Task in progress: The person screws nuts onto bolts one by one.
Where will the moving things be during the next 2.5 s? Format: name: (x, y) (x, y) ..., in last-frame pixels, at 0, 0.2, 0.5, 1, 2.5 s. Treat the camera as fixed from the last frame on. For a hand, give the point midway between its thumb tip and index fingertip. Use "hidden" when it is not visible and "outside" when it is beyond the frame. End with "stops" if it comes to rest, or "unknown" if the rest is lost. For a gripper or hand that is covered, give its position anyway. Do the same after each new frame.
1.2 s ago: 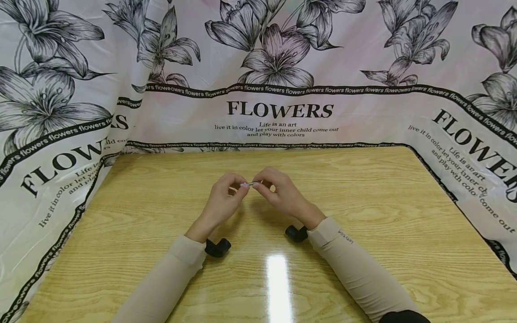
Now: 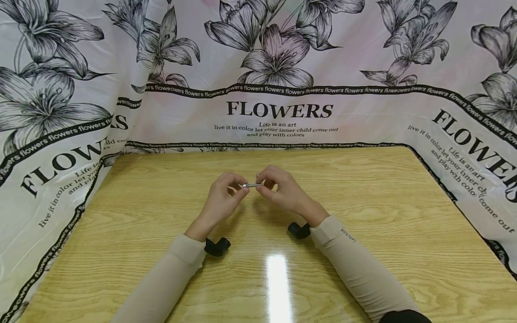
silver bolt with nut: (251, 185) (254, 185) (260, 184) (264, 182) hidden
left hand: (253, 186) (255, 187) (260, 186) (264, 183) unknown
right hand: (261, 186) (264, 186) (269, 185) (273, 182) unknown

